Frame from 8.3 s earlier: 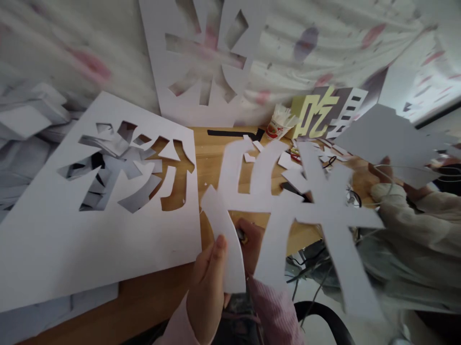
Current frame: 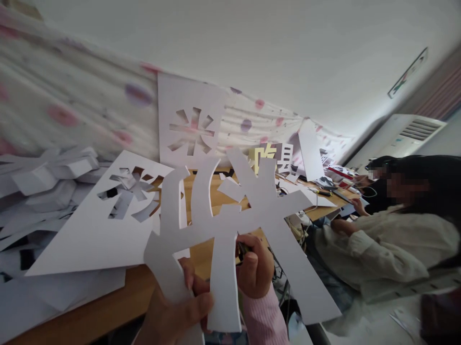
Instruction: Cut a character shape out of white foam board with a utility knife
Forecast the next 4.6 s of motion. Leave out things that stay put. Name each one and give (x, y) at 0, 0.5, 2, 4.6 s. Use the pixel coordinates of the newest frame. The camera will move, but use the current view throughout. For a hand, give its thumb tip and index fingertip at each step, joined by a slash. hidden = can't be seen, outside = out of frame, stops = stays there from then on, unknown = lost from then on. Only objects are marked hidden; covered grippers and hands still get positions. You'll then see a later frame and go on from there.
white foam character cutout: (227, 222) (228, 223) (219, 230) (225, 226)
yellow and black utility knife: (242, 251) (244, 250) (248, 255) (248, 285)
left hand: (215, 293)/(189, 290) (214, 298)/(189, 298) (220, 290)/(191, 303) (225, 284)/(194, 289)
right hand: (249, 254)/(231, 244) (245, 257)/(234, 243) (236, 238)/(236, 245) (247, 249)/(239, 249)

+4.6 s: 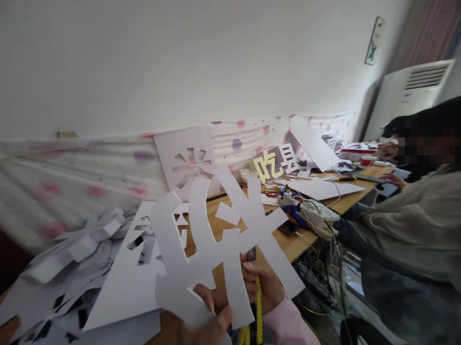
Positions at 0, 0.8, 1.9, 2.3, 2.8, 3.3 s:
white foam character cutout: (225, 244) (221, 255) (197, 204) (218, 225) (220, 235) (218, 233)
yellow and black utility knife: (256, 297) (280, 271) (285, 250) (274, 252) (258, 244) (252, 249)
left hand: (232, 299)/(209, 312) (212, 306)/(193, 300) (173, 230)/(174, 221) (212, 252)/(224, 248) unknown
right hand: (247, 261)/(243, 263) (269, 242)/(274, 251) (275, 221)/(275, 226) (267, 228)/(275, 232) (244, 242)/(250, 243) (243, 252)/(251, 253)

